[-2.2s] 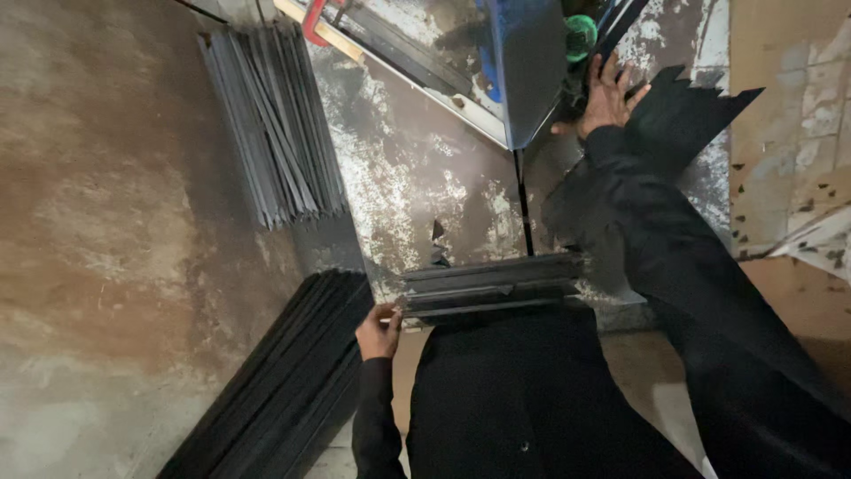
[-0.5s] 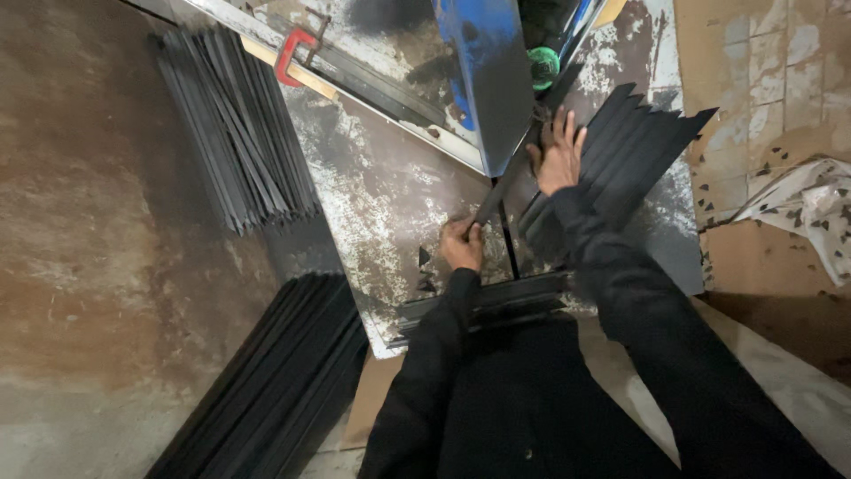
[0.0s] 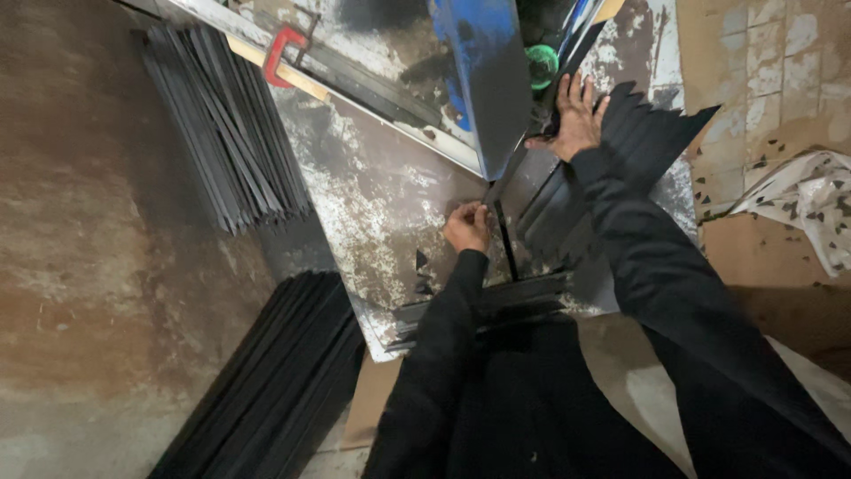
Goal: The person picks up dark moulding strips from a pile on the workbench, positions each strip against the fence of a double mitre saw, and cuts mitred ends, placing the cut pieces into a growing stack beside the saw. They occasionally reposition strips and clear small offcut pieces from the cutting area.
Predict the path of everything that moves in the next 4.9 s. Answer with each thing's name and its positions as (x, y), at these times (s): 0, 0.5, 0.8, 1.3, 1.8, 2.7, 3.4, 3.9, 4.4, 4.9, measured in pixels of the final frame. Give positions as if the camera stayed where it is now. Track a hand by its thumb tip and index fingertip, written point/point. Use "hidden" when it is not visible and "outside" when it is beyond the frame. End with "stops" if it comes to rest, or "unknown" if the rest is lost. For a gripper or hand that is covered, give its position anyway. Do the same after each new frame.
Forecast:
dark moulding strip: (543, 113) (536, 77) (527, 43) (529, 131) (567, 163) hidden hidden hidden hidden hidden
dark moulding strip: hidden hidden hidden hidden (472, 305) (519, 145) (536, 118) (526, 45) (525, 94) (557, 168)
left hand: (483, 198)/(478, 197) (374, 307)/(371, 305) (380, 288)/(365, 273) (395, 302)/(399, 285) (399, 341)/(396, 331) (467, 216)/(461, 215) (468, 218)/(464, 218) (360, 302)/(355, 298) (380, 293)/(384, 274) (388, 338)/(387, 325)
right hand: (515, 143)/(566, 56) (504, 106)/(556, 14) (489, 68)/outside (498, 158)/(533, 100) (549, 173)/(580, 119) (512, 134)/(534, 96) (505, 157)/(556, 64) (493, 93)/outside (488, 119)/(525, 42) (534, 197)/(549, 146)

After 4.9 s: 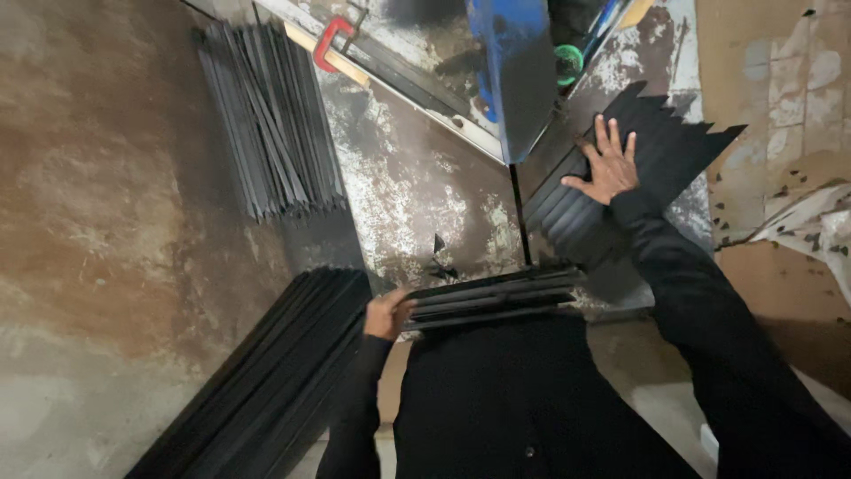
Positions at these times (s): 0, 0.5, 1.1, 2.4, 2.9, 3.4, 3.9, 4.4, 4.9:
dark moulding strip: (582, 148) (578, 97) stops
dark moulding strip: (489, 282) (525, 176) (564, 98) (558, 44) (557, 107) (593, 119) (638, 160) hidden hidden
dark moulding strip: hidden hidden hidden hidden hidden (476, 276) (497, 193) (514, 164) (531, 124)
left hand: (409, 303)/(409, 291) (464, 252)/(475, 228) (513, 184)/(516, 178) (408, 265)/(396, 235) (415, 279)/(415, 279) (398, 303)/(399, 292) (435, 252)/(433, 238) (470, 239)/(482, 215) (477, 205)/(490, 181)
right hand: (558, 179)/(577, 133) (523, 181)/(543, 149) (542, 110)/(580, 49) (523, 69)/outside (568, 80)/(573, 84) (593, 83)/(622, 57) (616, 148)/(637, 144) (512, 160)/(533, 125) (528, 117)/(550, 70)

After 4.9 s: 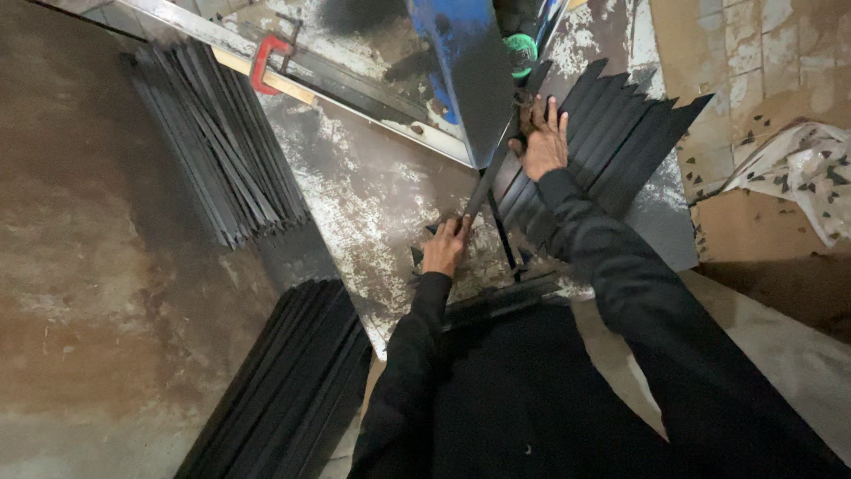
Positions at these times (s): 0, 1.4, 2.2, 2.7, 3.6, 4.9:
dark moulding strip: (505, 144) (528, 95) (543, 96) (531, 98) (590, 151) hidden
dark moulding strip: hidden hidden hidden (489, 283) (486, 200) (536, 91)
left hand: (460, 230)/(470, 205) (397, 330)/(394, 324) (434, 319)/(422, 296) (423, 309)/(413, 299) (421, 275)/(421, 260) (484, 176)/(478, 174)
right hand: (502, 137)/(518, 87) (493, 146)/(531, 64) (532, 99)/(560, 52) (527, 87)/(547, 63) (571, 137)/(607, 115) (503, 135)/(543, 49)

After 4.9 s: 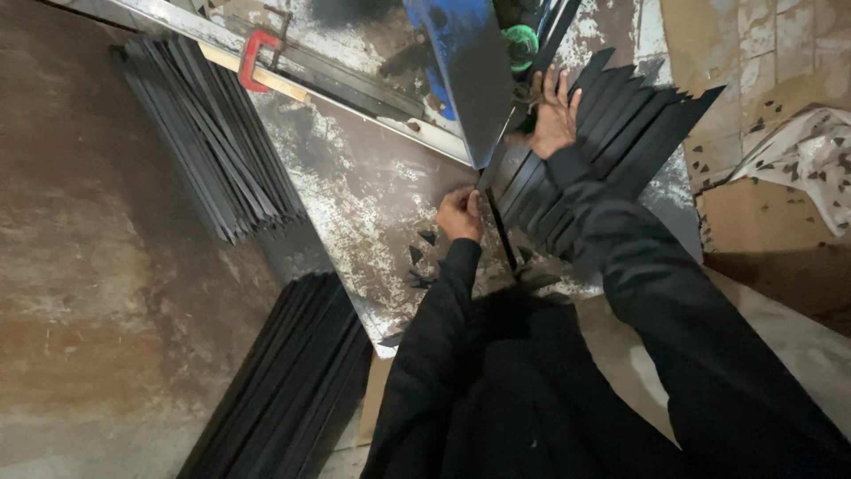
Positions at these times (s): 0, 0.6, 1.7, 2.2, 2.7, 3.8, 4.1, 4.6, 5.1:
dark moulding strip: (529, 93) (529, 98) (532, 93) (621, 152) (620, 163) hidden hidden hidden hidden
dark moulding strip: hidden hidden (492, 289) (464, 287) (460, 221) (531, 98) (538, 88) stops
left hand: (478, 180)/(471, 178) (379, 337)/(375, 330) (422, 311)/(419, 305) (382, 325)/(386, 326) (403, 289)/(408, 288) (480, 176)/(475, 186) (486, 167)/(480, 177) (410, 320)/(403, 316) (430, 341)/(415, 313)
right hand: (496, 138)/(535, 50) (490, 141)/(535, 56) (526, 88)/(544, 62) (621, 128)/(657, 101) (597, 143)/(631, 113) (514, 101)/(528, 55) (500, 128)/(537, 38) (502, 136)/(542, 49) (499, 122)/(542, 39)

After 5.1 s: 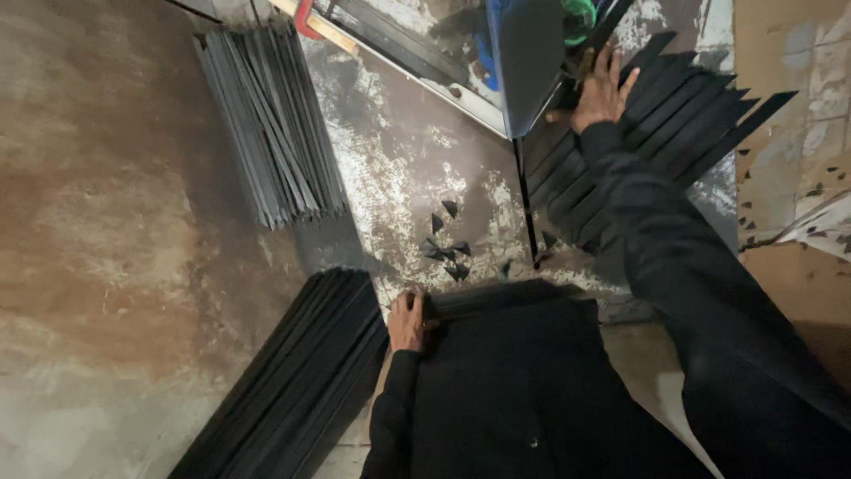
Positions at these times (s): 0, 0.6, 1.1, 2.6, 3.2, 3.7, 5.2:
dark moulding strip: (578, 79) (580, 87) (629, 115) hidden hidden hidden hidden
dark moulding strip: hidden (493, 295) (487, 280) (536, 168) (563, 92) (577, 73) (585, 69)
dark moulding strip: hidden hidden hidden (508, 281) (508, 281) (508, 281) (499, 298)
left hand: (434, 323)/(423, 293) (409, 291)/(411, 276) (407, 285)/(400, 275) (482, 233)/(478, 222) (501, 173)/(492, 169) (513, 161)/(504, 160) (421, 296)/(421, 278)
right hand: (536, 107)/(594, 24) (591, 72)/(606, 55) (626, 95)/(667, 74) (540, 140)/(586, 109) (550, 88)/(577, 40) (530, 120)/(592, 26) (575, 92)/(608, 51)

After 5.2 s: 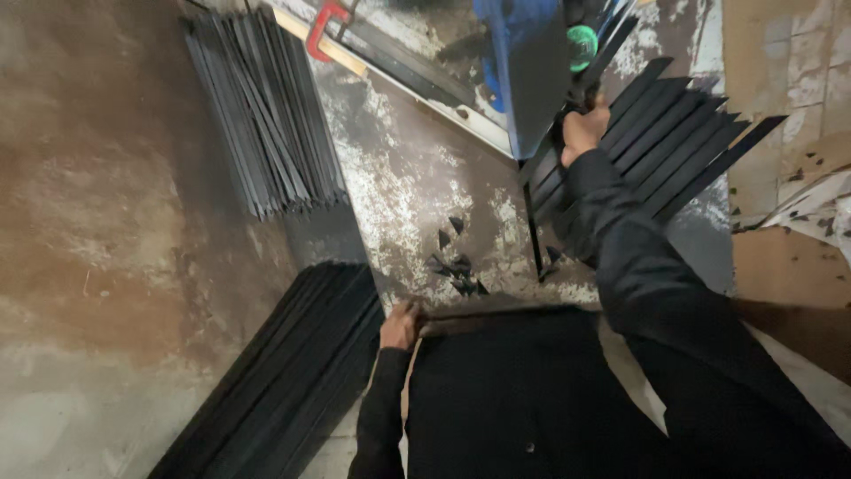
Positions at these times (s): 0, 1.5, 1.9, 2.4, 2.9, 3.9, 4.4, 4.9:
dark moulding strip: (503, 317) (570, 115) (581, 102) (583, 93) (581, 94) (570, 107) (699, 229) (739, 369)
bunch of small triangular offcuts: (456, 263) (456, 263) (456, 263) (456, 263) (456, 263) (456, 263) (467, 270) (694, 320)
left hand: (423, 315)/(422, 297) (502, 188)/(499, 187) (511, 179)/(503, 179) (482, 227)/(476, 226) (409, 311)/(404, 308) (435, 277)/(409, 250) (492, 258)/(484, 211) (637, 352)/(648, 308)
right hand: (571, 119)/(601, 81) (537, 127)/(558, 88) (545, 119)/(581, 64) (533, 144)/(585, 69) (532, 134)/(582, 65) (568, 110)/(592, 79) (699, 218)/(722, 191) (740, 366)/(756, 352)

